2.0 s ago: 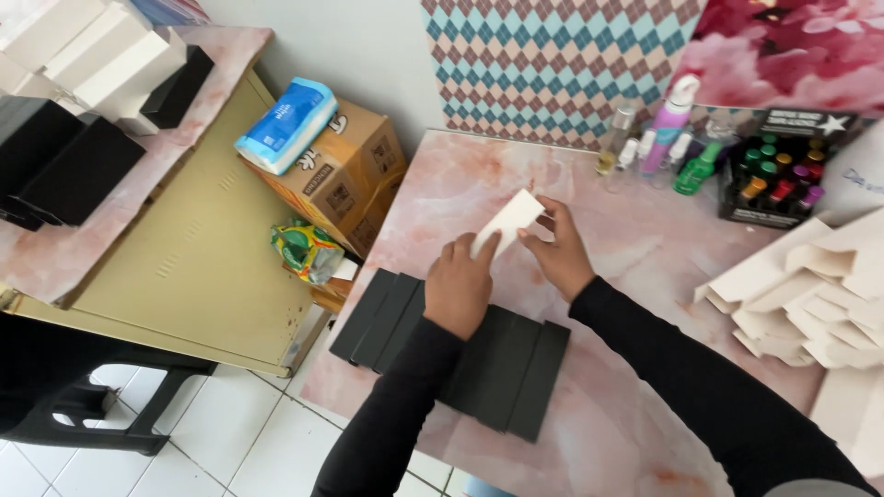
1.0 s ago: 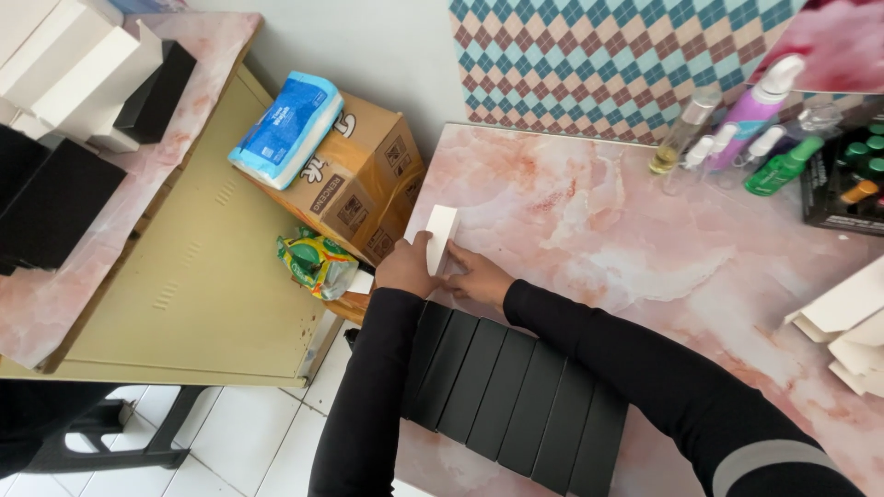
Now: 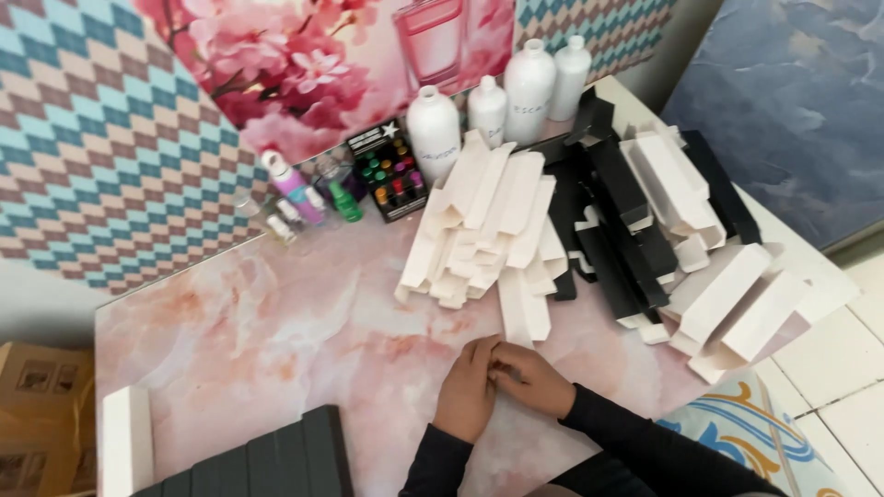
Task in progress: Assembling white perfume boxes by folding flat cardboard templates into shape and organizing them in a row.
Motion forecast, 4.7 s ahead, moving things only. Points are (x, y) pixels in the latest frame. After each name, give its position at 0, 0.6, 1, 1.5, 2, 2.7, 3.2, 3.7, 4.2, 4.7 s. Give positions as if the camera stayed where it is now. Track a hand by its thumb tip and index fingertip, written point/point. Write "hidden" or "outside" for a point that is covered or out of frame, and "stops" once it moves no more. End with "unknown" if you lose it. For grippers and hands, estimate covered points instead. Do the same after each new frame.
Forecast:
white foldable perfume box: (524, 304) (574, 304) (557, 342) (502, 366) (456, 366) (482, 391) stops
left hand: (487, 381)/(499, 337) (572, 323)/(560, 295) (527, 340)/(547, 328) (509, 383)/(482, 347) (454, 368)/(398, 346) (490, 393)/(455, 360) (491, 392)/(443, 359) (493, 399)/(444, 347) (494, 397)/(444, 351) (485, 391)/(436, 345)
right hand: (493, 373)/(484, 373) (607, 325)/(597, 318) (576, 355)/(590, 315) (511, 355)/(514, 328) (498, 407)/(489, 363) (467, 362)/(463, 330) (457, 352)/(453, 339) (467, 361)/(466, 347) (477, 361)/(479, 333) (473, 358)/(471, 328)

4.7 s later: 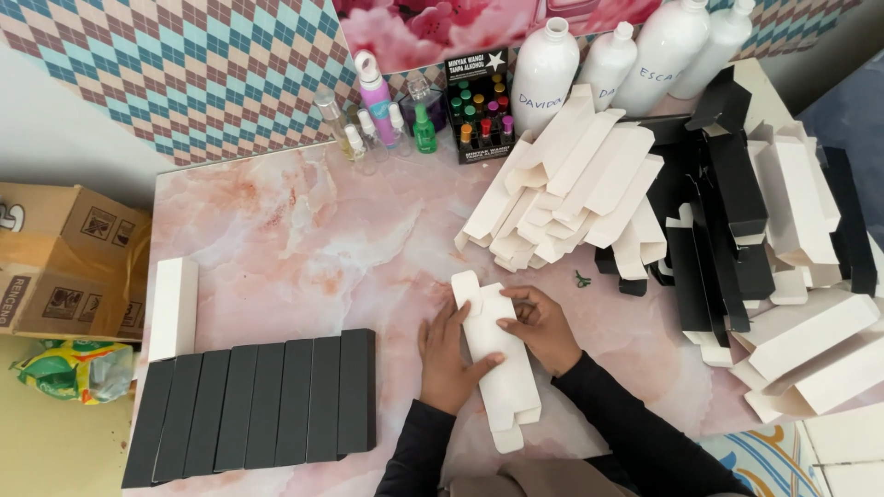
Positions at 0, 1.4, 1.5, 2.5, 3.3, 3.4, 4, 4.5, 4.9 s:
white foldable perfume box: (499, 359) (505, 381) (502, 376) (498, 372) (490, 373) (492, 374) (467, 316) (495, 354) (497, 358)
left hand: (506, 355)/(466, 299) (491, 336)/(467, 312) (491, 329)/(474, 313) (494, 340)/(483, 306) (488, 333)/(477, 314) (487, 333)/(480, 310) (451, 317)/(438, 291) (494, 336)/(488, 322) (494, 345)/(463, 295)
right hand: (499, 320)/(503, 290) (489, 323)/(485, 326) (494, 320)/(490, 324) (492, 318)/(490, 322) (498, 317)/(498, 325) (502, 320)/(505, 330) (503, 370)/(515, 354) (502, 322)/(502, 282) (506, 313)/(501, 305)

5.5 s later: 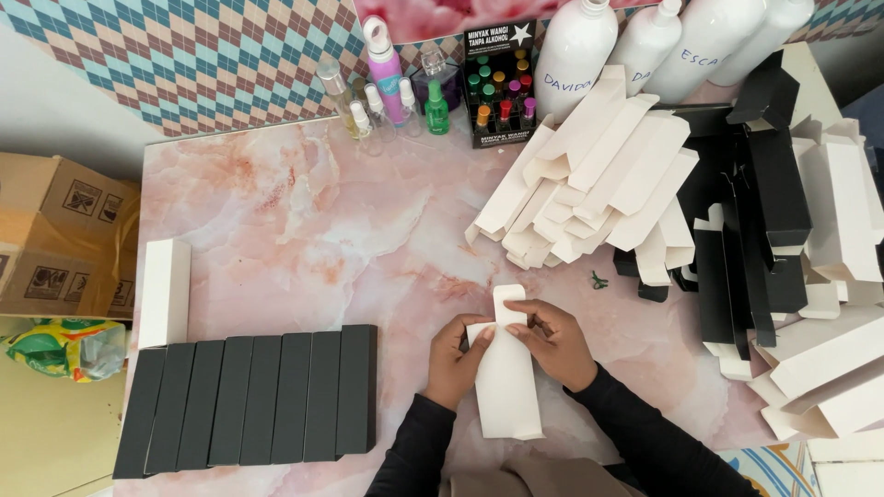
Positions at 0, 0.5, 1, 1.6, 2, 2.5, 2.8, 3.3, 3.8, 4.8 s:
white foldable perfume box: (504, 376) (504, 378) (503, 377) (503, 377) (505, 378) (507, 381) (512, 346) (525, 361) (483, 338) (514, 344)
left hand: (491, 330)/(490, 319) (490, 325)/(487, 318) (491, 331)/(487, 325) (498, 336)/(487, 325) (494, 334)/(484, 326) (489, 336)/(478, 323) (535, 373)/(486, 310) (552, 388)/(512, 326) (493, 345)/(457, 310) (521, 371)/(484, 318)
right hand: (512, 327)/(508, 306) (509, 326)/(508, 326) (506, 326)/(505, 329) (507, 325)/(509, 330) (507, 327)/(512, 332) (506, 327)/(506, 335) (542, 351)/(548, 325) (539, 383)/(550, 315) (563, 330)/(565, 307) (514, 368)/(520, 318)

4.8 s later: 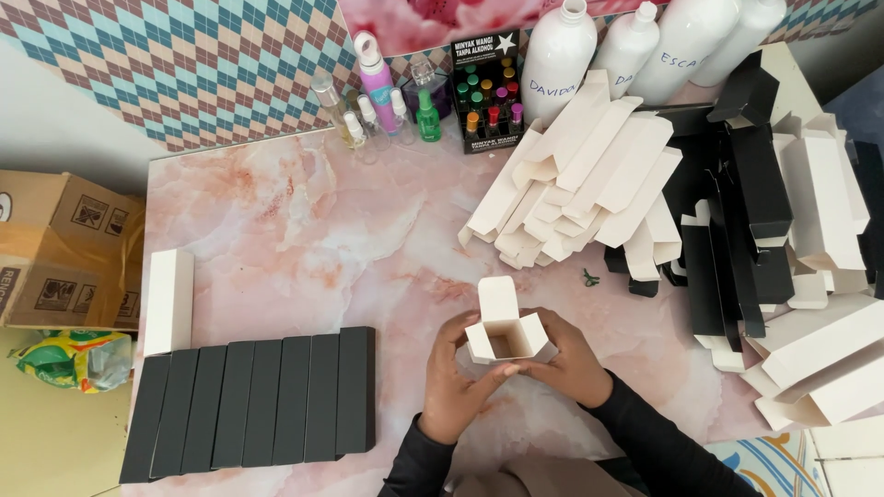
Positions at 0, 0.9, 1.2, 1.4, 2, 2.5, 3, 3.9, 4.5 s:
white foldable perfume box: (506, 341) (511, 347) (511, 349) (513, 348) (510, 347) (511, 347) (511, 347) (521, 318) (511, 346)
left hand: (512, 365)/(476, 316) (512, 373)/(504, 339) (512, 372)/(504, 338) (513, 371)/(496, 346) (508, 367)/(505, 358) (509, 364)/(507, 360) (511, 366)/(510, 359) (478, 344)/(466, 332) (510, 368)/(496, 335)
right hand: (506, 364)/(512, 317) (534, 369)/(520, 343) (533, 367)/(523, 342) (529, 376)/(541, 359) (532, 366)/(523, 362) (532, 367)/(523, 363) (527, 368)/(523, 363) (517, 340)/(522, 301) (519, 369)/(514, 330)

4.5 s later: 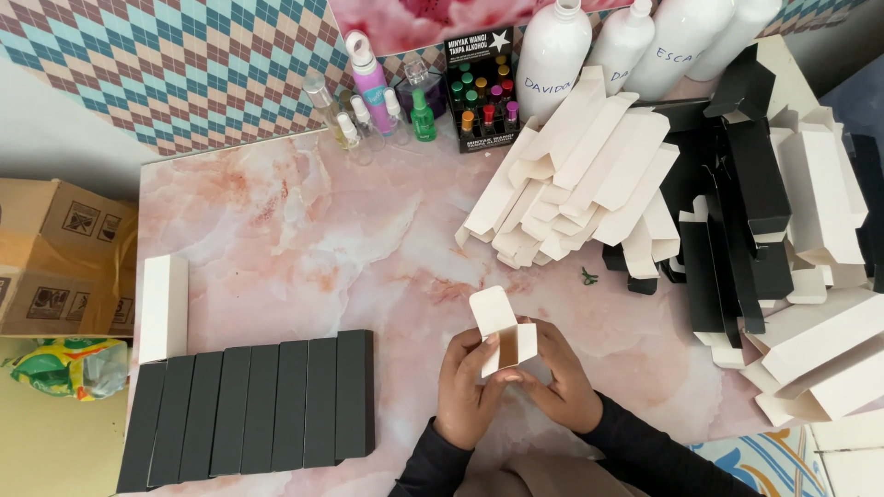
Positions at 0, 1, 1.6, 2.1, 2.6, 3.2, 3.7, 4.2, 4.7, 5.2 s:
white foldable perfume box: (508, 347) (512, 357) (508, 358) (509, 357) (510, 358) (510, 353) (509, 354) (507, 354) (502, 366) (498, 362)
left hand: (507, 369)/(493, 336) (507, 379)/(498, 350) (506, 377)/(502, 369) (502, 371)/(505, 370) (503, 376)/(494, 369) (506, 372)/(497, 368) (506, 371)/(507, 371) (502, 370)/(503, 375) (475, 350)/(450, 308) (530, 423)/(472, 348)
right hand: (516, 370)/(511, 331) (525, 377)/(539, 357) (529, 379)/(519, 374) (529, 377)/(525, 367) (534, 380)/(529, 368) (529, 371)/(523, 369) (526, 371)/(520, 370) (524, 375)/(521, 368) (503, 352)/(527, 287) (487, 377)/(486, 285)

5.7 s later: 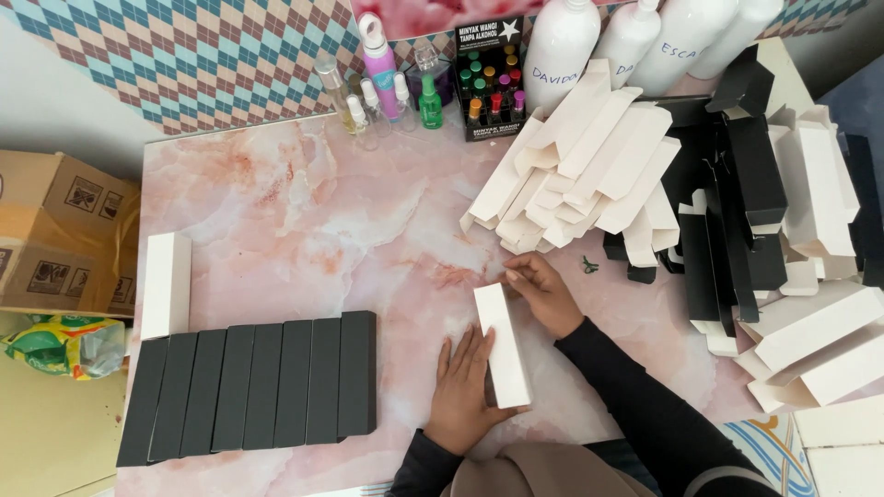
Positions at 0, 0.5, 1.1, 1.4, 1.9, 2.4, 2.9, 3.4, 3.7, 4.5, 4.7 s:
white foldable perfume box: (501, 345) (507, 340) (512, 339) (513, 342) (508, 339) (513, 338) (512, 338) (516, 338) (516, 337) (513, 331) (512, 330)
left hand: (531, 407)/(492, 328) (529, 402)/(487, 328) (529, 405)/(491, 329) (533, 406)/(494, 332) (530, 404)/(505, 333) (531, 403)/(496, 332) (529, 402)/(509, 338) (530, 400)/(498, 337) (530, 398)/(498, 337) (523, 389)/(500, 333) (520, 388)/(522, 354)
right hand: (509, 274)/(506, 270) (492, 330)/(498, 273) (509, 305)/(513, 265) (497, 358)/(493, 287) (523, 264)/(522, 261) (499, 339)/(498, 278) (521, 270)/(516, 268) (500, 318)/(496, 278) (519, 278)/(507, 269) (517, 290)/(517, 264) (519, 288)/(515, 268)

